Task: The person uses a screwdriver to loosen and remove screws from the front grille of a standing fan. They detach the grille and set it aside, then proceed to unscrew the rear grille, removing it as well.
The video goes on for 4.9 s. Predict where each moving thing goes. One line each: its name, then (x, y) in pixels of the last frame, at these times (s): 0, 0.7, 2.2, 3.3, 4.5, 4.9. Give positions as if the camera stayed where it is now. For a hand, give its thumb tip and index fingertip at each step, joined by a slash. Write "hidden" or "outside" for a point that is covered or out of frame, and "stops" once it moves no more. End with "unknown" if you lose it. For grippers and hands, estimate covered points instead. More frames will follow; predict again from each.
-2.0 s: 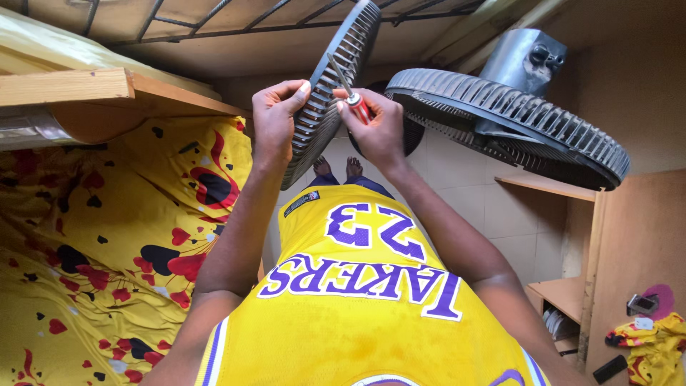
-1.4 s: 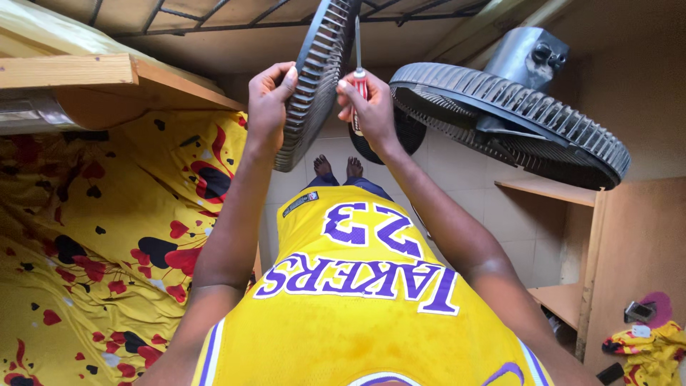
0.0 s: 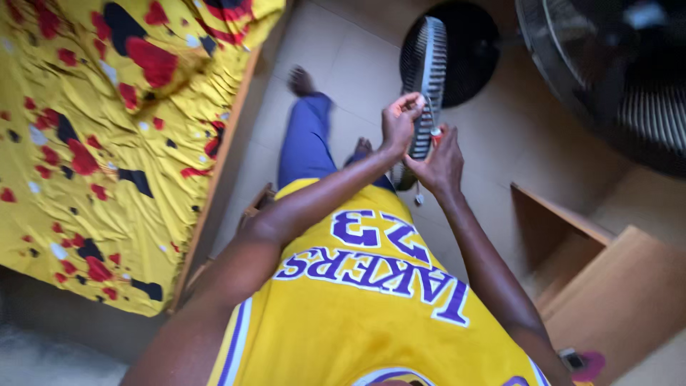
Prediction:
round front fan grille: (422, 99) (412, 104) (601, 302) outside stops
red-handled screwdriver: (435, 131) (432, 142) (570, 359) (496, 216) (486, 160) (496, 142)
left hand: (422, 98)/(424, 92) (416, 108)/(419, 102) (513, 233)/(508, 227) (452, 190)/(449, 189) (479, 157)/(481, 166) (480, 153)/(483, 154)
right hand: (402, 154)/(439, 128) (402, 159)/(434, 140) (596, 367)/(592, 366) (496, 211)/(492, 205) (483, 167)/(490, 161) (499, 146)/(501, 140)

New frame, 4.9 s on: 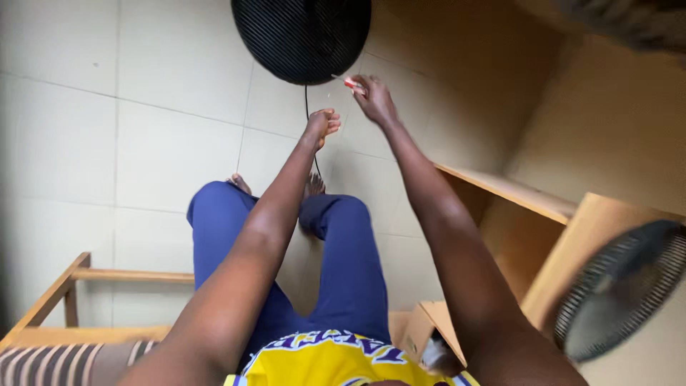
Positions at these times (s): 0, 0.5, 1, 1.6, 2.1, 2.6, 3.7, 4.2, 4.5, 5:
red-handled screwdriver: (349, 84) (341, 69) (340, 70) (346, 75) (402, 57) (458, 118) (433, 115) (395, 123) (335, 158) (259, 247)
left hand: (334, 105)/(340, 103) (333, 84)/(335, 81) (340, 89)/(341, 79) (331, 84)/(333, 76) (323, 87)/(330, 92) (344, 106)/(336, 110) (267, 108)/(262, 111) (285, 101)/(289, 109) (286, 147)/(319, 143) (204, 250)/(239, 231)
right hand: (355, 90)/(355, 77) (348, 75)/(343, 64) (346, 76)/(342, 64) (349, 79)/(350, 73) (407, 72)/(414, 61) (449, 118)/(466, 123) (426, 120)/(433, 120) (376, 120)/(379, 125) (319, 168)/(320, 166) (249, 262)/(252, 254)

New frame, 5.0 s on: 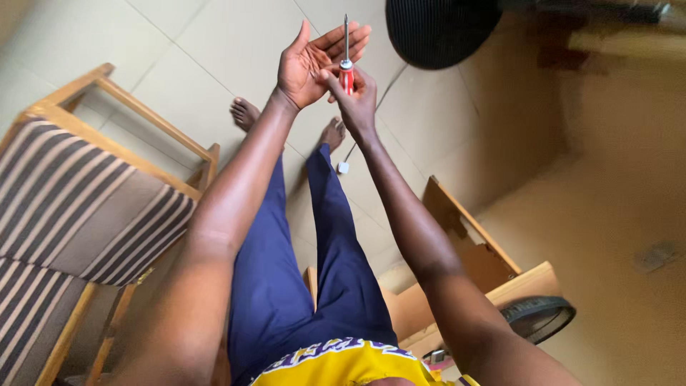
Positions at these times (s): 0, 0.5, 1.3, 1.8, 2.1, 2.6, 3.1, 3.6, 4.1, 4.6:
red-handled screwdriver: (346, 68) outside outside (331, 104) (426, 252) (458, 321) (444, 371) outside (429, 350) (431, 357)
small metal screws: (312, 66) (188, 56) (177, 53) (166, 104) (383, 199) hidden hidden hidden hidden hidden
left hand: (303, 21)/(354, 25) outside (149, 5)/outside outside/(219, 2) (384, 111)/(487, 149) (520, 280)/(558, 305) (495, 372)/(481, 379) (451, 380)/outside (406, 339)/(397, 340) (406, 334)/(399, 332)
right hand: (326, 77)/(328, 76) outside outside (272, 107)/(281, 109) (396, 235)/(416, 226) (457, 312)/(475, 315) (446, 369)/(454, 372) outside (428, 348)/(430, 352) (429, 348)/(429, 351)

